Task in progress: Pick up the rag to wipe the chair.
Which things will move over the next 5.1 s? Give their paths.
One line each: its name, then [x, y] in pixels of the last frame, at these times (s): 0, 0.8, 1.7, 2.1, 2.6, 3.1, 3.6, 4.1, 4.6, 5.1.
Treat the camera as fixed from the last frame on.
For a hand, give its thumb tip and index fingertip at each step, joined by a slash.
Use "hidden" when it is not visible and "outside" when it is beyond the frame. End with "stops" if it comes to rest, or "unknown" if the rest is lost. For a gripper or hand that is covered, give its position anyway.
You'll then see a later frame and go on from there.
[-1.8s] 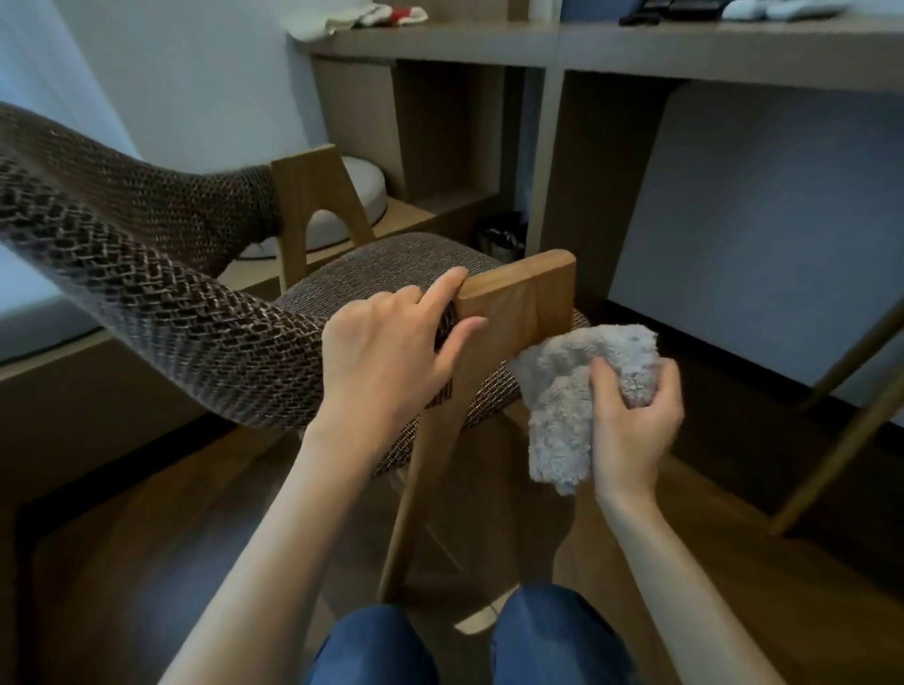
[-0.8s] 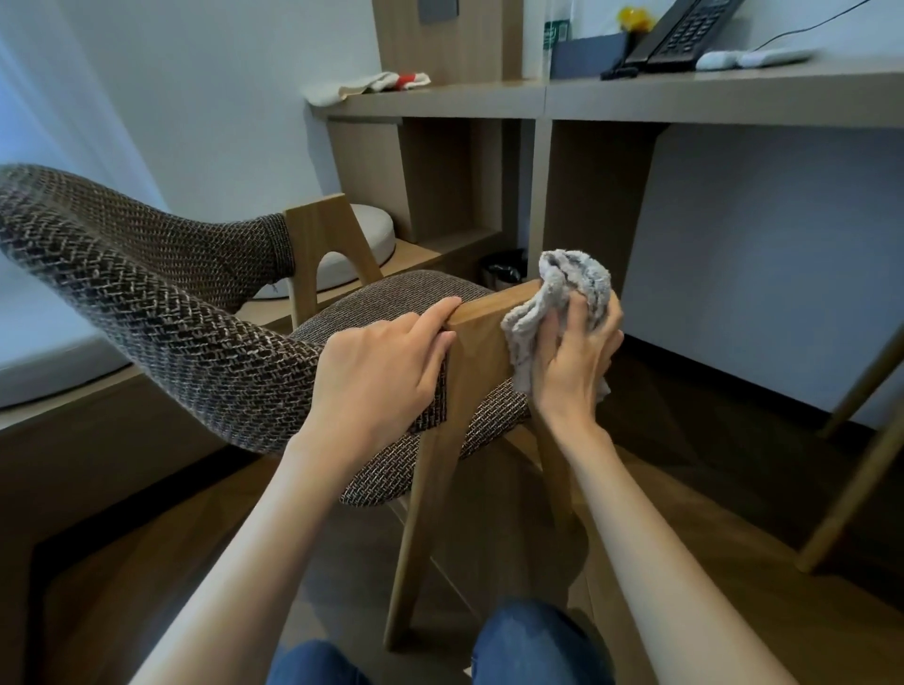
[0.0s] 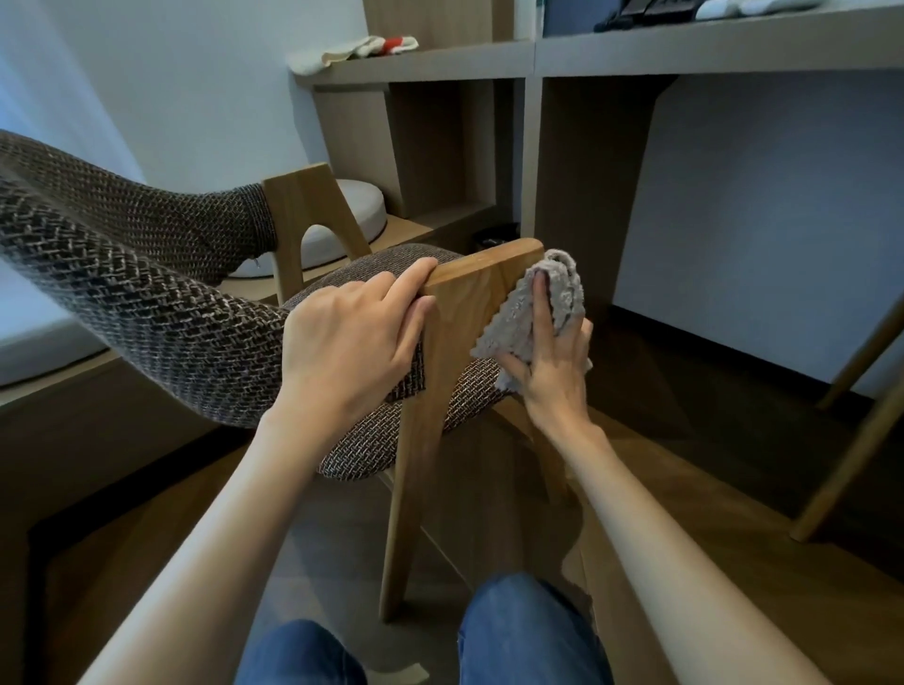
gray cleaning rag: [534, 314] [553, 463] [474, 297] [431, 301] [424, 416] [428, 456] [428, 464] [414, 538] [406, 594] [423, 506]
left hand: [425, 290]/[421, 255] [434, 300]/[400, 264] [421, 343]/[412, 273] [290, 346]/[283, 288] [312, 346]/[304, 298] [394, 462]/[390, 424] [406, 466]/[389, 432] [390, 538]/[384, 510] [378, 598]/[388, 570] [395, 490]/[389, 524]
right hand: [490, 336]/[548, 272] [549, 469]/[575, 448] [419, 343]/[469, 271] [407, 336]/[404, 300] [400, 433]/[411, 403] [450, 446]/[436, 417] [432, 467]/[450, 428] [415, 527]/[432, 489] [399, 580]/[411, 545] [428, 476]/[442, 456]

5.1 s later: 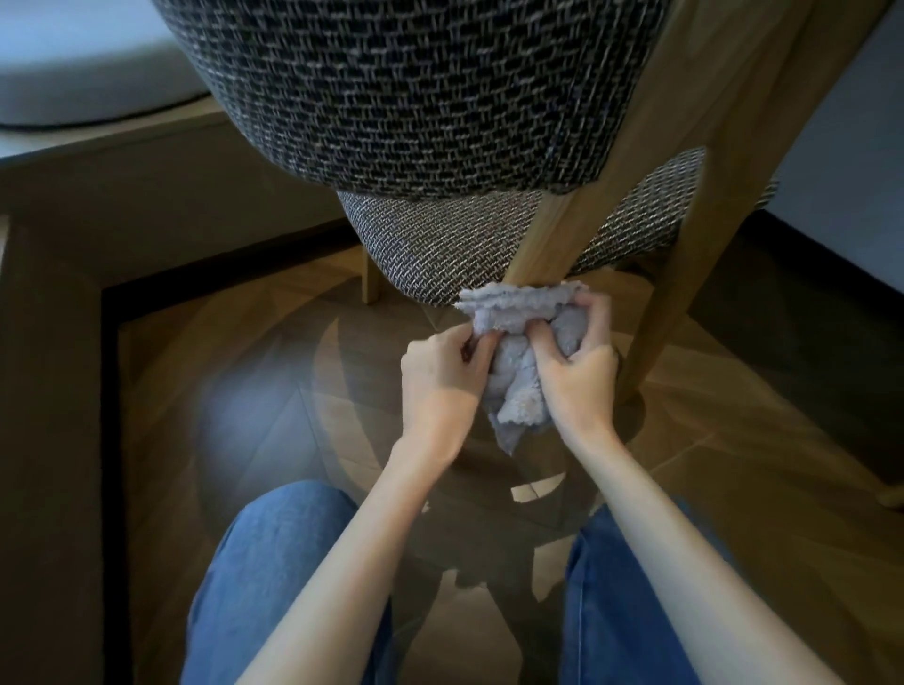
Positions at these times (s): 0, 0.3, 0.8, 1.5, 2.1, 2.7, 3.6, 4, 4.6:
gray cleaning rag: [520, 353] [567, 270] [485, 404] [444, 460] [512, 363] hidden hidden outside outside
woven fabric chair with wooden legs: [494, 141] [494, 141] [494, 141] [494, 141] [494, 141] [494, 141] [494, 141] [494, 141] [512, 178]
left hand: [488, 328]/[476, 362] [528, 245]/[519, 258] [447, 386]/[447, 412] [417, 433]/[419, 432] [460, 339]/[484, 321] unknown
right hand: [533, 321]/[559, 301] [600, 225]/[638, 205] [499, 377]/[512, 347] [448, 449]/[467, 420] [524, 366]/[542, 325] unknown

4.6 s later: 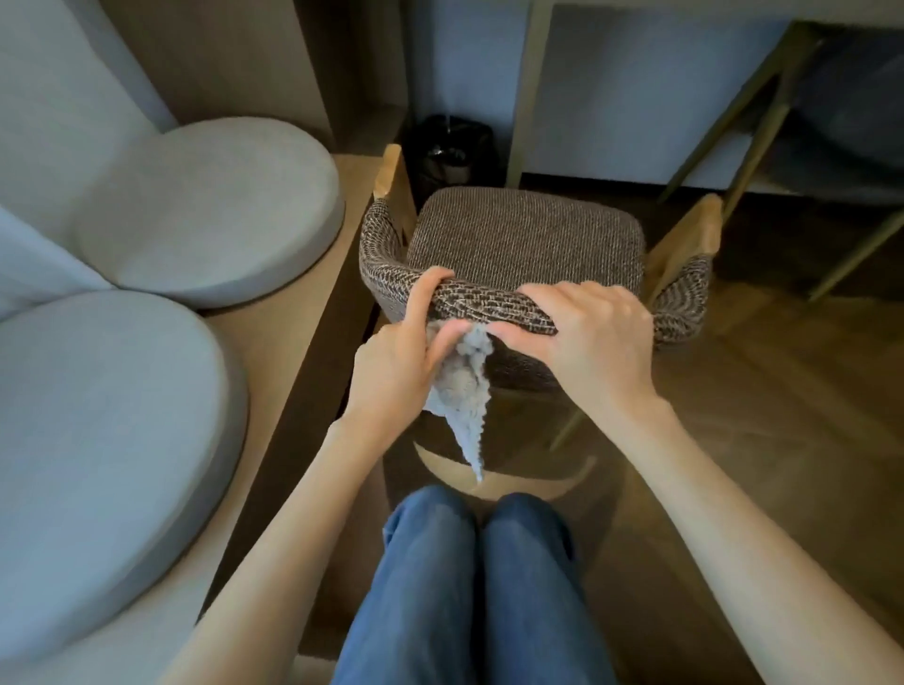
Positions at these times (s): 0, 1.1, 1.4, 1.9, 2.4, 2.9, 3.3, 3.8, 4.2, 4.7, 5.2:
gray cleaning rag: [460, 384] [511, 300] [514, 362] [548, 443] [640, 444] [709, 377] [723, 253] [699, 237] [700, 282] [703, 254] [669, 290]
woven fabric chair with wooden legs: [530, 290] [545, 241] stops
left hand: [466, 320]/[443, 266] [515, 231]/[486, 176] [508, 302]/[507, 312] [468, 361]/[473, 362] [630, 462]/[635, 423] [650, 378]/[690, 338] [681, 228]/[700, 186] [688, 218]/[682, 194] stops
right hand: [491, 317]/[528, 294] [567, 220]/[573, 185] [530, 378]/[540, 342] [597, 417]/[614, 421] [711, 424]/[656, 393] [743, 366]/[729, 360] [714, 237]/[753, 209] [688, 251]/[704, 238] [699, 289]/[720, 275] [705, 234]/[733, 219] [690, 271]/[693, 272]

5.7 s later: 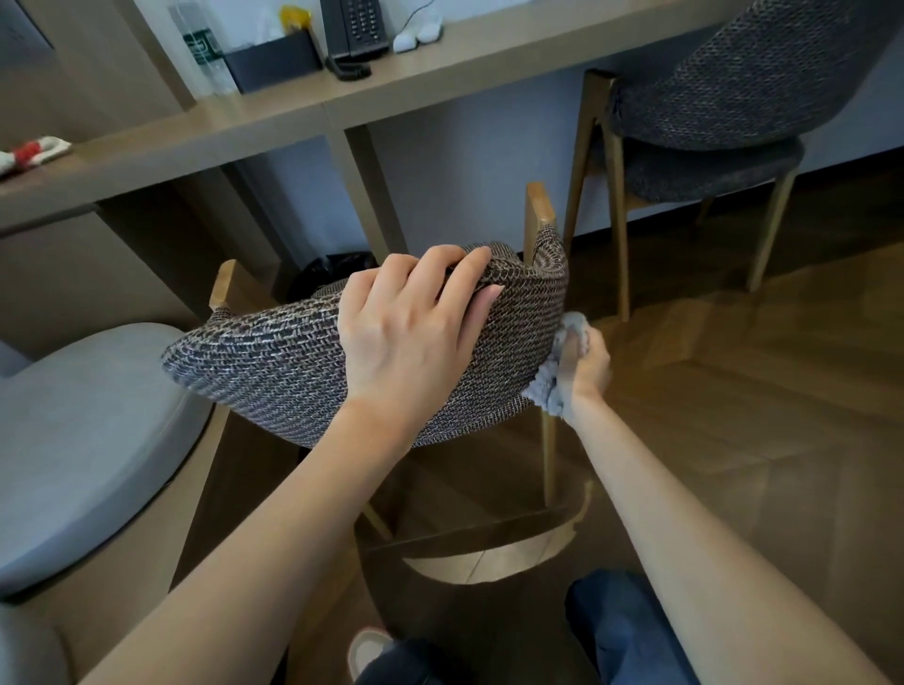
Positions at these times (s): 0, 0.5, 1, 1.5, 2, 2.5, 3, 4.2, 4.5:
gray cleaning rag: [559, 364] [540, 365] [498, 309] [504, 411] [476, 403] [424, 349] [471, 435] [412, 436] [384, 376]
left hand: [483, 274]/[466, 249] [477, 274]/[468, 250] [409, 299]/[416, 249] [399, 302]/[406, 256] [366, 316]/[383, 261] [321, 335]/[333, 273] [313, 332]/[325, 279] [313, 336]/[328, 281] [290, 339]/[307, 283]
right hand: [574, 330]/[569, 326] [535, 355]/[553, 333] [485, 299]/[514, 269] [522, 391]/[535, 364] [473, 397]/[491, 373] [415, 315]/[446, 294] [464, 430]/[483, 408] [403, 415]/[412, 399] [357, 368]/[371, 348]

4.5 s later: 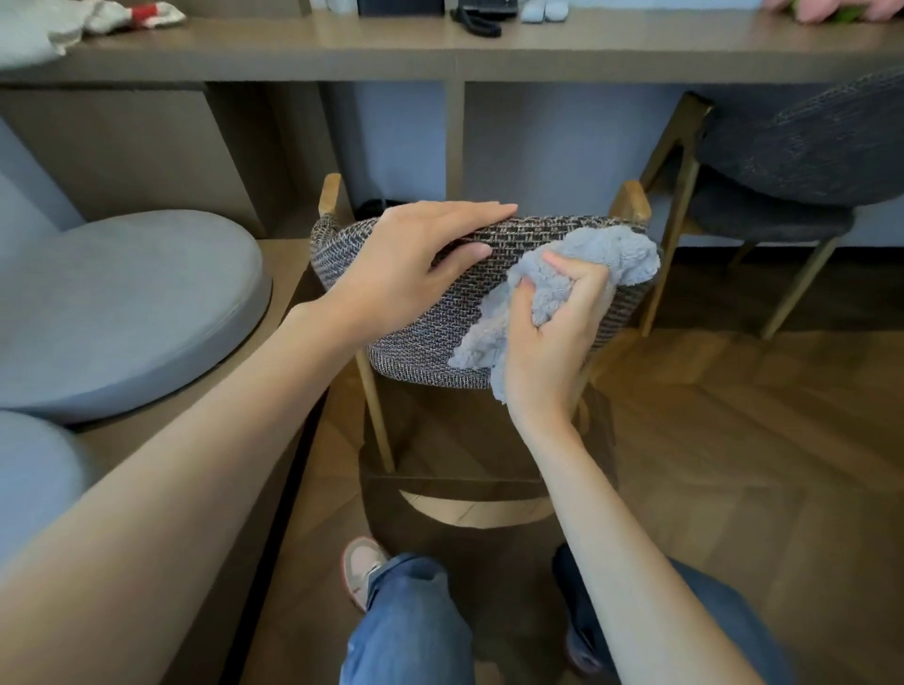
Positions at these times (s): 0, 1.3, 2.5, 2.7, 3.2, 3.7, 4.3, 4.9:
gray cleaning rag: [548, 294] [493, 365] [447, 270] [467, 271] [470, 394] [390, 269] [457, 299] [384, 324]
left hand: [483, 242]/[504, 201] [422, 243]/[440, 199] [427, 283]/[400, 257] [424, 293]/[430, 250] [441, 394]/[450, 371] [380, 268]/[349, 229] [456, 318]/[428, 311] [386, 327]/[358, 311]
right hand: [526, 282]/[546, 268] [458, 375]/[468, 357] [493, 294]/[487, 253] [502, 292]/[491, 266] [503, 404]/[480, 382] [445, 281]/[412, 244] [512, 252]/[468, 199] [478, 262]/[463, 204]

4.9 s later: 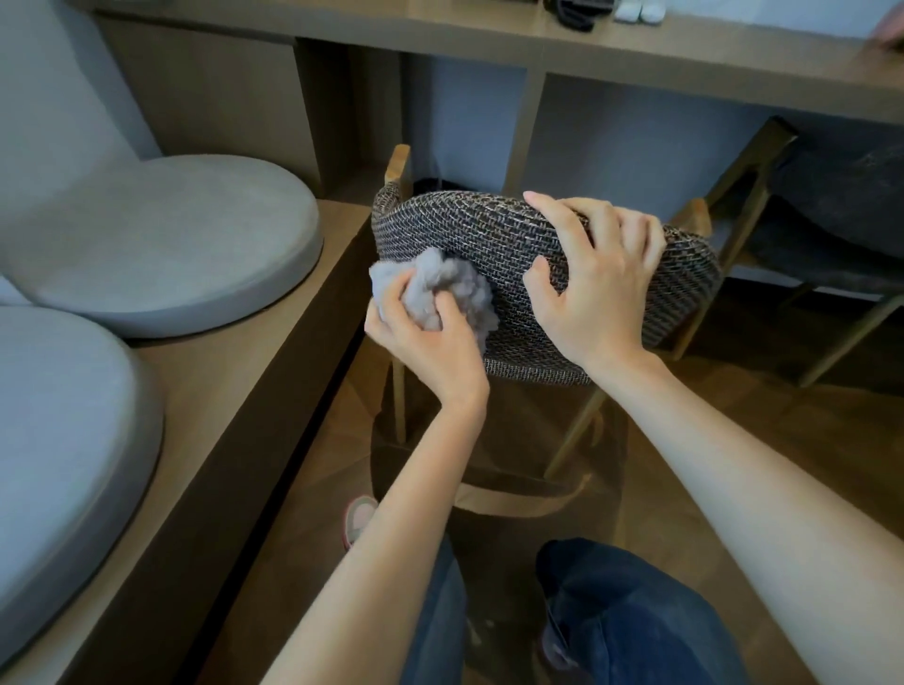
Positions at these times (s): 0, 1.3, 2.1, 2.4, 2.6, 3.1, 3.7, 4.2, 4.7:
gray cleaning rag: [438, 294] [427, 243] [405, 277] [382, 242] [377, 262] [434, 358] [491, 276] [516, 371] [499, 413]
left hand: [439, 297]/[417, 277] [420, 220]/[393, 208] [381, 246]/[369, 238] [369, 210]/[361, 208] [368, 234]/[358, 231] [414, 328]/[408, 326] [483, 256]/[448, 256] [514, 368]/[491, 354] [471, 358]/[463, 339]
right hand: [540, 249]/[537, 191] [544, 243]/[540, 192] [540, 237]/[538, 193] [542, 236]/[538, 195] [542, 231]/[537, 193] [539, 233]/[537, 194] [587, 236]/[563, 193] [586, 240]/[559, 200] [573, 337]/[554, 266]

